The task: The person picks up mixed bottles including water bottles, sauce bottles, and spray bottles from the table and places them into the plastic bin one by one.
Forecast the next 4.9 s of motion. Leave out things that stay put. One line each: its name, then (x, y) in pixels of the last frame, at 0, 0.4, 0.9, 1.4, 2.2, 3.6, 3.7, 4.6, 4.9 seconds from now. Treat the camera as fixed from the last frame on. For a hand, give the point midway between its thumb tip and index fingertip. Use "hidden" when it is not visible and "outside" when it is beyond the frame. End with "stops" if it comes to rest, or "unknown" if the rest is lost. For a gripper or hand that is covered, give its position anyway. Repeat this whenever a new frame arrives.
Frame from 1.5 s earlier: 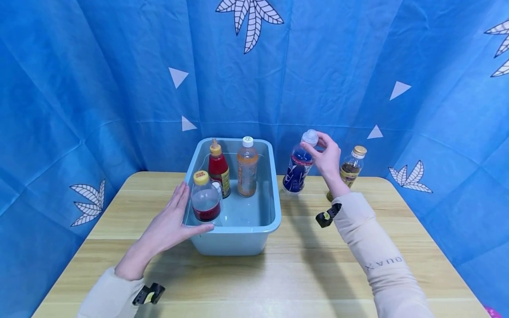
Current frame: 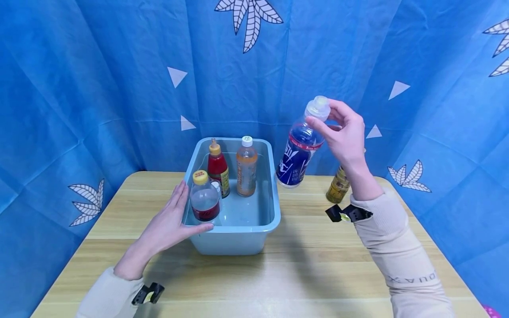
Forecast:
blue-labelled sports drink bottle: (301, 148) (292, 143) (275, 144) (261, 154) (255, 171) (246, 188) stops
right hand: (310, 108) (304, 102) (283, 103) (266, 114) (255, 137) (243, 161) stops

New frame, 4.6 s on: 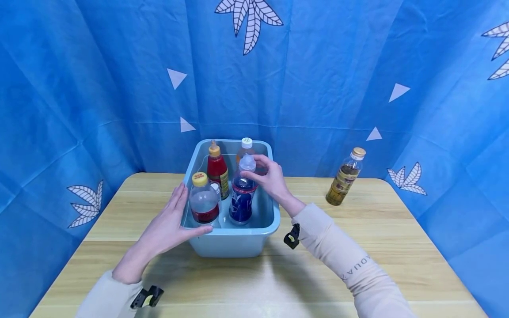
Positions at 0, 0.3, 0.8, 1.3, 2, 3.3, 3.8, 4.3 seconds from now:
right hand: (242, 164) (242, 164) (242, 164) (242, 167) (244, 167) (290, 172) (310, 177) (330, 178)

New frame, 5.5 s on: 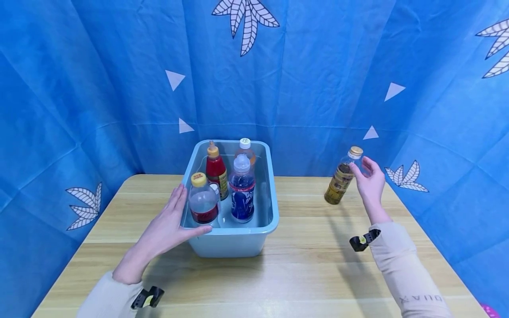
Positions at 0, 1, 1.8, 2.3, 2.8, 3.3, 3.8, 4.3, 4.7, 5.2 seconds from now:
gold-capped bottle of yellow tea: (343, 177) (342, 176) (343, 176) (342, 178) (341, 180) (340, 182) (337, 184) (330, 187) (324, 190) (318, 195)
right hand: (356, 160) (354, 152) (351, 150) (349, 150) (350, 152) (348, 153) (346, 155) (339, 155) (333, 156) (324, 159)

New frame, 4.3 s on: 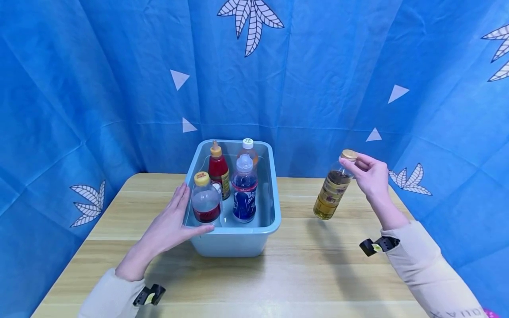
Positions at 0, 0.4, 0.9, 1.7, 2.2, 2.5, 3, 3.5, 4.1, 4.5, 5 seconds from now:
gold-capped bottle of yellow tea: (334, 186) (327, 189) (321, 193) (313, 191) (306, 181) (295, 176) (281, 171) (268, 176) (259, 188) (254, 195) (251, 202)
right hand: (342, 156) (336, 157) (327, 159) (322, 148) (314, 133) (302, 127) (285, 126) (270, 134) (256, 152) (250, 163) (247, 174)

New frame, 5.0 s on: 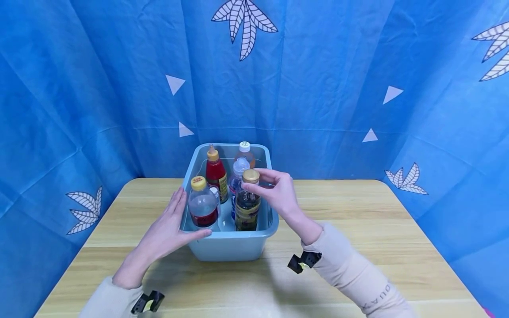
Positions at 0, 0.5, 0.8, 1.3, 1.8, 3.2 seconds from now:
right hand: (244, 178) (241, 186) (239, 186) (239, 189) (239, 191) (238, 194)

